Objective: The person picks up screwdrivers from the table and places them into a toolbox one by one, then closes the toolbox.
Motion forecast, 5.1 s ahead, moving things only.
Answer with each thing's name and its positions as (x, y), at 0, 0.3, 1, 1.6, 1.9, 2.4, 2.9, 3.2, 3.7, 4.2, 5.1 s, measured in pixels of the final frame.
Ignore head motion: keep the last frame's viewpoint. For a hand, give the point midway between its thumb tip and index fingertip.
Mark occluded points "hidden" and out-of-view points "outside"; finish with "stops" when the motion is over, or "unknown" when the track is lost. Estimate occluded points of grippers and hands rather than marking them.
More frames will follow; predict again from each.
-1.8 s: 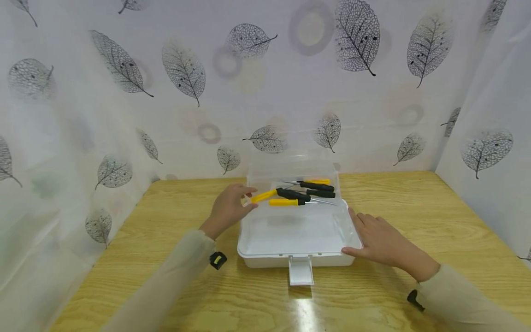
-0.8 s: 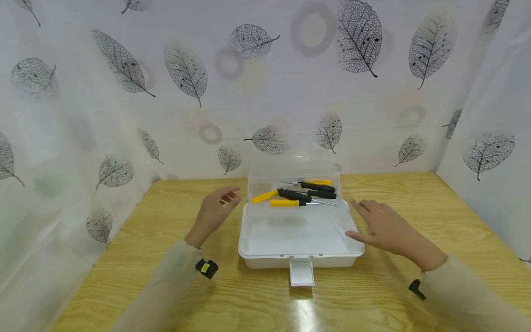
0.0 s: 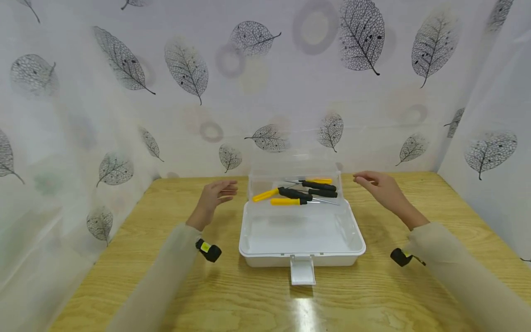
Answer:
left hand: (232, 182) (233, 182) (243, 179) (245, 180) (247, 182) (249, 186) (247, 182) (247, 182) (245, 175) stops
right hand: (355, 177) (353, 173) (345, 176) (337, 180) (334, 179) (338, 179) (338, 173) (339, 171) (344, 167) (346, 166) (351, 170)

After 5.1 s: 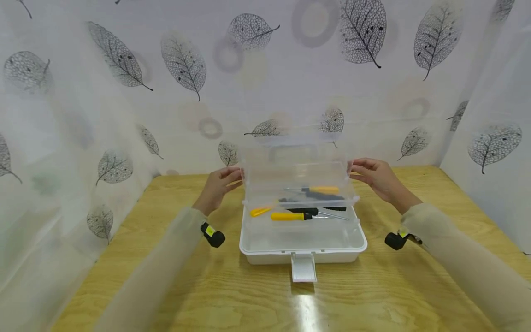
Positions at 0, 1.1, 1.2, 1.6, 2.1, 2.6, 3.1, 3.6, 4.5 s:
left hand: (241, 171) (235, 189) (237, 190) (246, 193) (248, 205) (248, 215) (249, 219) (250, 221) (257, 208)
right hand: (351, 166) (360, 178) (360, 179) (361, 187) (359, 199) (358, 209) (358, 212) (357, 214) (361, 208)

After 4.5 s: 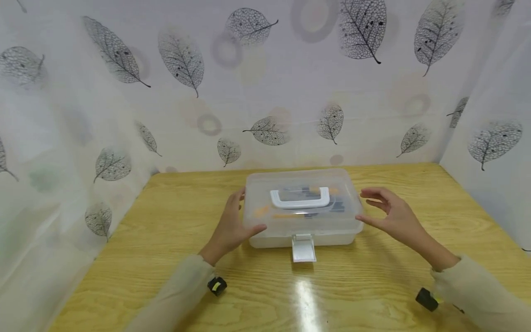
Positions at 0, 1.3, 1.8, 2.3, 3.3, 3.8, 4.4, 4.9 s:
right hand: (360, 206) (317, 252) (315, 248) (315, 248) (306, 244) (307, 235) stops

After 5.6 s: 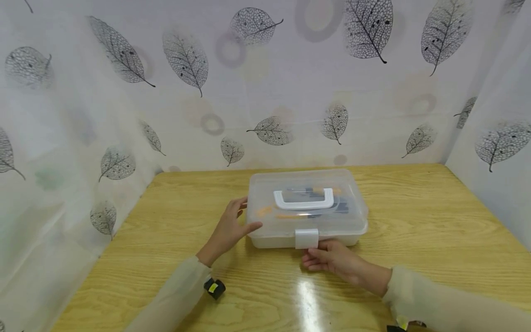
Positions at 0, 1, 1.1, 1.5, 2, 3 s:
left hand: (256, 210) (254, 199) (254, 199) (255, 200) (254, 198) (278, 197)

